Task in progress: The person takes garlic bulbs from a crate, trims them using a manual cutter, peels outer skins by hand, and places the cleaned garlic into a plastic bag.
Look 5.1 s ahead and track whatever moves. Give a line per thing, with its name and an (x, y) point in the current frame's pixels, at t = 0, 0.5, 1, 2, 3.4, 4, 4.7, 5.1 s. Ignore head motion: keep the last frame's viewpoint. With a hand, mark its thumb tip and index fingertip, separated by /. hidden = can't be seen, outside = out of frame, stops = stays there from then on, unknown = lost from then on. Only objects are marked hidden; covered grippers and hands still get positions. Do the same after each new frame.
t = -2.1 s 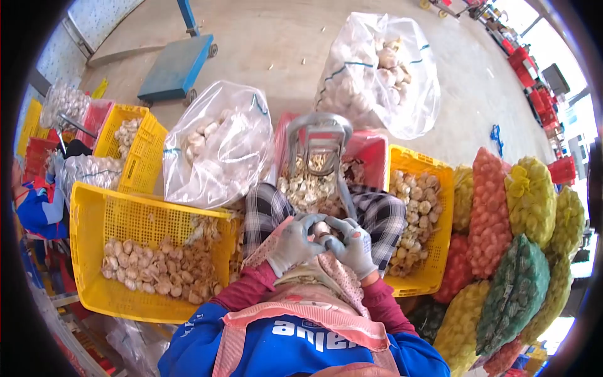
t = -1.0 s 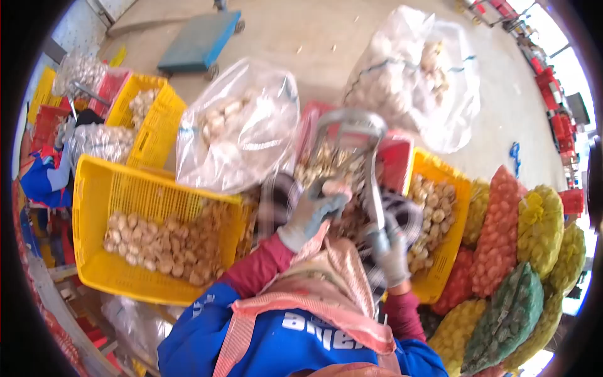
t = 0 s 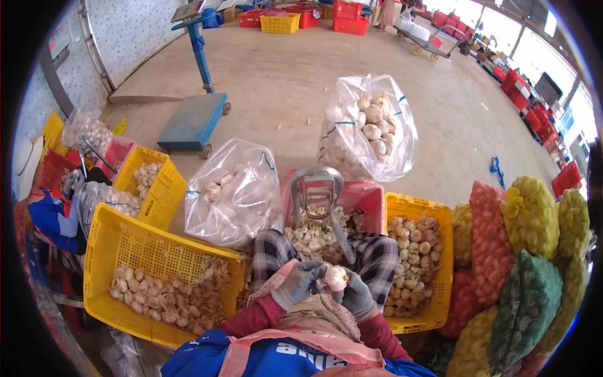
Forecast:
garlic bulb: (335, 278) (324, 253) hidden hidden hidden hidden hidden hidden
handful of garlic skins and scraps: hidden hidden hidden (224, 272) (228, 277) (218, 277) (390, 245) (395, 259)
left hand: (323, 270)/(330, 266) (281, 242)/(279, 225) (238, 240)/(236, 230) (218, 269)/(212, 271) (228, 272)/(223, 263) (200, 278)/(209, 272) (386, 269)/(383, 222) (395, 233)/(404, 244)
right hand: (353, 273)/(327, 269) (343, 250)/(321, 242) (240, 187)/(240, 176) (290, 261)/(291, 260) (228, 279)/(227, 268) (224, 248)/(221, 262) (392, 263)/(395, 251) (415, 278)/(407, 272)

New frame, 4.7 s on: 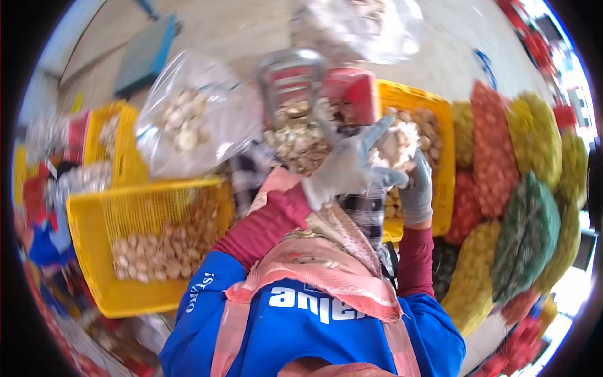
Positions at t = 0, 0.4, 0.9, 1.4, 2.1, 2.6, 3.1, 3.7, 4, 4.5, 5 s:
handful of garlic skins and scraps: (396, 146) (399, 160) (427, 170) hidden hidden hidden hidden hidden hidden hidden hidden
garlic bulb: hidden hidden hidden (408, 190) (408, 176) (362, 168) (285, 189) (293, 161) (280, 183) (291, 221) hidden
garlic bulb: hidden hidden hidden hidden (420, 173) (377, 168) (289, 164) (294, 134) (289, 159) (312, 203) (310, 178)
left hand: (394, 178)/(386, 117) (398, 129)/(408, 143) (431, 174)/(426, 153) (411, 198)/(416, 180) (420, 160)/(421, 156) (373, 181)/(371, 157) (273, 158)/(294, 162) (275, 132)/(300, 130) (281, 162)/(282, 142) (303, 200)/(308, 186) (315, 201)/(306, 171)
right hand: (398, 167)/(401, 152) (423, 183)/(412, 174) (431, 183)/(431, 175) (427, 186)/(413, 173) (421, 182)/(414, 184) (403, 157)/(390, 146) (360, 154)/(341, 153) (338, 161)/(340, 142) (340, 166)/(344, 144) (316, 158)/(311, 166) (318, 166)/(306, 168)

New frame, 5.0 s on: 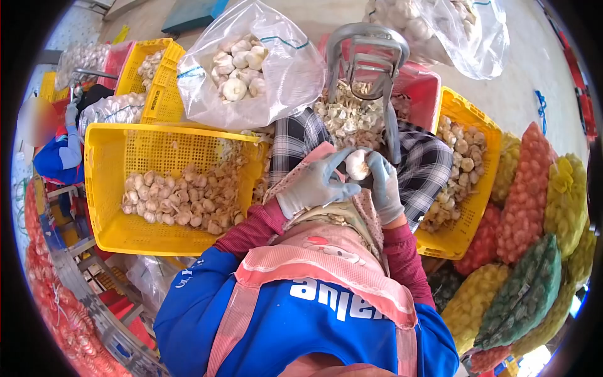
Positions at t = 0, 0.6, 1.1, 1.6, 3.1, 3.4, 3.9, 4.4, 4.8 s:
garlic bulb: hidden hidden hidden (334, 158) (323, 173) (353, 158) (351, 140) (359, 113) (359, 113)
garlic bulb: (357, 165) (357, 125) (359, 111) (348, 131) hidden hidden hidden hidden hidden
left hand: (356, 191)/(354, 156) (368, 146)/(355, 104) (375, 127)/(363, 101) (339, 123)/(356, 132) (324, 142)/(330, 142) (347, 147)/(354, 128) (348, 154)/(348, 125) (362, 125)/(359, 102) (355, 114)/(362, 110)
right hand: (370, 156)/(356, 153) (387, 148)/(387, 144) (398, 160)/(391, 158) (392, 167)/(402, 148) (335, 146)/(332, 124) (353, 165)/(355, 146) (401, 153)/(406, 133) (403, 155)/(394, 149) (399, 156)/(390, 148)

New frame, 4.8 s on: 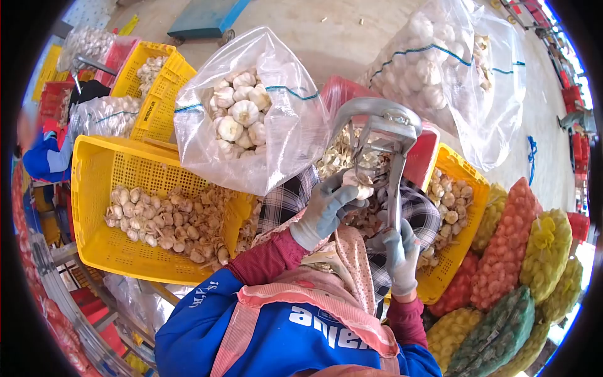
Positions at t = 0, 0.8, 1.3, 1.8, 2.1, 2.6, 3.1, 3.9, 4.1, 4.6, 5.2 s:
garlic bulb: hidden hidden hidden hidden (204, 212) (324, 217) (347, 189) (354, 180) (351, 183) (358, 191) (358, 189)
garlic bulb: hidden hidden hidden hidden (204, 223) (306, 220) (327, 194) (334, 188) (331, 192) (337, 199) (337, 199)
left hand: (354, 187)/(361, 178) (350, 258)/(358, 240) (189, 202)/(178, 187) (195, 210)/(184, 203) (193, 207)/(205, 207) (328, 242)/(335, 202) (350, 208)/(347, 163) (361, 195)/(349, 157) (356, 197)/(345, 159) (360, 205)/(348, 168) (364, 205)/(354, 172)
right hand: (390, 231)/(382, 219) (464, 246)/(455, 236) (442, 237)/(440, 230) (444, 233)/(438, 229) (390, 238)/(393, 215) (336, 231)/(340, 210) (393, 226)/(382, 216) (373, 208)/(381, 194) (379, 226)/(379, 214) (393, 234)/(386, 225) (396, 237)/(388, 231)

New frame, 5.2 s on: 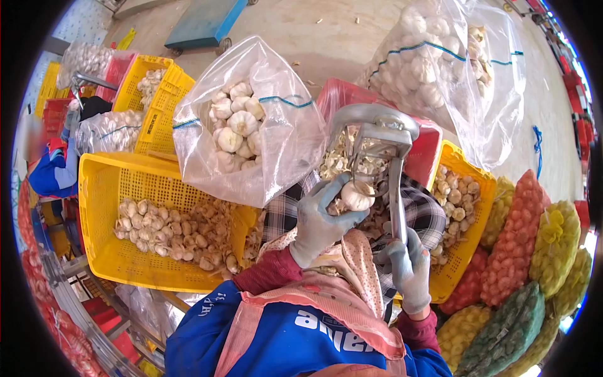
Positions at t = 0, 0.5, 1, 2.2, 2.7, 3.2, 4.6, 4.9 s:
garlic bulb: (357, 195) (359, 185) (353, 230) (357, 197) (360, 222) (274, 154) hidden hidden
garlic bulb: (336, 205) (339, 195) hidden (340, 217) (340, 228) (320, 235) (358, 192) (357, 189)
left hand: (364, 210)/(352, 178) (365, 202)/(352, 174) (354, 241)/(360, 224) (356, 210)/(364, 183) (359, 240)/(363, 212) (324, 212)/(331, 218) (367, 210)/(363, 177) (362, 204)/(357, 177)
right hand: (397, 241)/(390, 235) (381, 212)/(387, 194) (367, 236)/(369, 222) (382, 205)/(389, 190) (380, 222)/(363, 216) (333, 172)/(313, 158) (395, 237)/(385, 236) (379, 221)/(383, 210)

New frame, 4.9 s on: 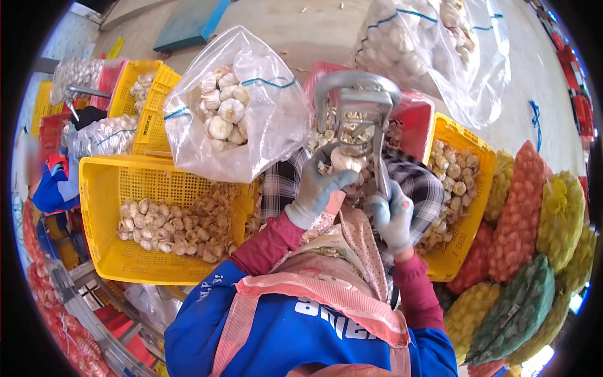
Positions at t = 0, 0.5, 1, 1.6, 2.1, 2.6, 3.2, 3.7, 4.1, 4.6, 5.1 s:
metal lever garlic cutter: (358, 109) (357, 106) (405, 102) (399, 118) (387, 118) (361, 109) (358, 107) (358, 109) (359, 109) (358, 108) (357, 105)
garlic bulb: (347, 160) (469, 263) hidden hidden hidden hidden hidden hidden hidden hidden hidden
pair of garlic bulbs: hidden hidden hidden hidden hidden (255, 222) (346, 196) (344, 174) (345, 174) (346, 202) (365, 208)
left hand: (352, 175)/(346, 149) (397, 283)/(416, 232) (193, 209)/(195, 212) (229, 197)/(223, 191) (231, 209)/(228, 204) (252, 223)/(262, 207) (347, 212)/(351, 177) (347, 178)/(351, 150) (347, 166)/(357, 157) (340, 179)/(361, 185) (361, 214)/(364, 187)
right hand: (373, 193)/(376, 182) (371, 176)/(376, 161) (389, 174)/(391, 161) (387, 177)/(385, 165) (384, 174)/(384, 164) (376, 190)/(395, 172) (384, 204)/(383, 195) (389, 205)/(380, 199) (387, 205)/(378, 195) (364, 214)/(382, 189) (390, 202)/(369, 207)

